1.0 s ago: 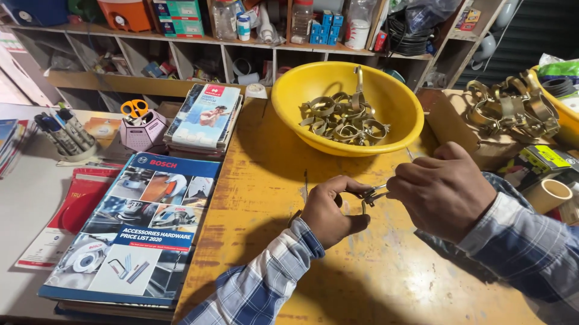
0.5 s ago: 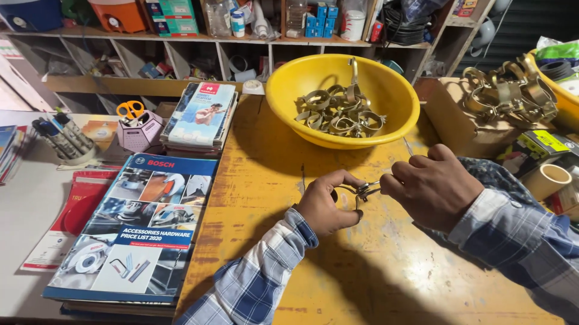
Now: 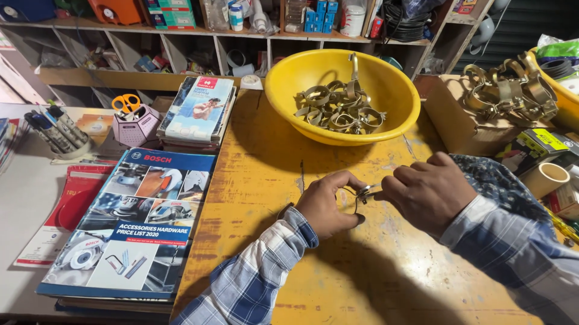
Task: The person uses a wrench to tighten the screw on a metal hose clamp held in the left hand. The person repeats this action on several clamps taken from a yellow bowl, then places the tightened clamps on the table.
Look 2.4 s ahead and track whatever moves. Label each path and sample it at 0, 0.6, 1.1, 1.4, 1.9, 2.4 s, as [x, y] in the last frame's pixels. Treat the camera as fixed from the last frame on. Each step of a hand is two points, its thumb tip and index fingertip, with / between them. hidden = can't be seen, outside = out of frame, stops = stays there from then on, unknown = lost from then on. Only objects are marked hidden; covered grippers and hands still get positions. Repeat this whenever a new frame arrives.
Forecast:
left hand: [362, 220]/[361, 190] [356, 216]/[357, 195] [358, 216]/[358, 196] [357, 215]/[358, 195] [357, 213]/[359, 191] [350, 210]/[354, 184]
right hand: [382, 198]/[394, 190] [380, 202]/[389, 197] [382, 201]/[391, 202] [382, 200]/[390, 202] [379, 202]/[388, 204] [379, 186]/[380, 177]

